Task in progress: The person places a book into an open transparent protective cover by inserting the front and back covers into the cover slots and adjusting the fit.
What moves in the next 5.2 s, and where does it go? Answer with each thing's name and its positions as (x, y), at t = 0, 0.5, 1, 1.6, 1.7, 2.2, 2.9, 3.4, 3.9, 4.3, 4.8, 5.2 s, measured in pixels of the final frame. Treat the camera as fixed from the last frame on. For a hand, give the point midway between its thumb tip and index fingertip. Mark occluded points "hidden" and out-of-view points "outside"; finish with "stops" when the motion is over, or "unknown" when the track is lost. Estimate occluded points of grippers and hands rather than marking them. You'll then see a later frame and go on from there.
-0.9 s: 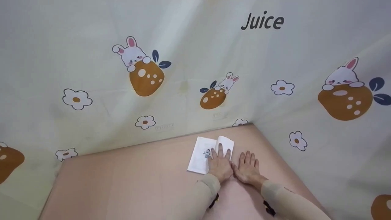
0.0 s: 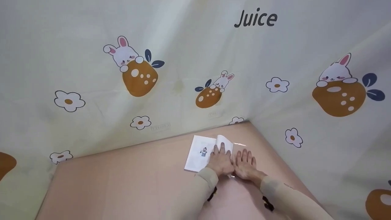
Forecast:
left hand: (228, 159) (226, 161) (226, 159) (224, 158) (225, 158) (225, 156) (220, 153) (221, 155) (224, 157) (226, 159) (223, 155) (224, 154)
right hand: (233, 157) (235, 158) (233, 157) (236, 158) (235, 158) (232, 158) (232, 156) (231, 156) (232, 156) (236, 154) (246, 154) (243, 150)

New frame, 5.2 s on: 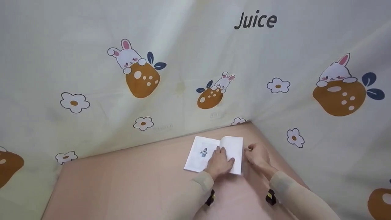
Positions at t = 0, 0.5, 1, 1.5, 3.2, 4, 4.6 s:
small white book: (214, 155) (212, 153) (206, 152) (209, 153) (203, 153) (200, 151) (203, 140)
transparent plastic book cover: (241, 157) (236, 148) (225, 141) (209, 151) (203, 153) (200, 151) (204, 139)
left hand: (226, 154) (235, 156) (224, 154) (201, 151) (213, 166) (209, 159) (204, 152)
right hand: (245, 150) (238, 145) (234, 144) (234, 146) (227, 158) (222, 158) (220, 160)

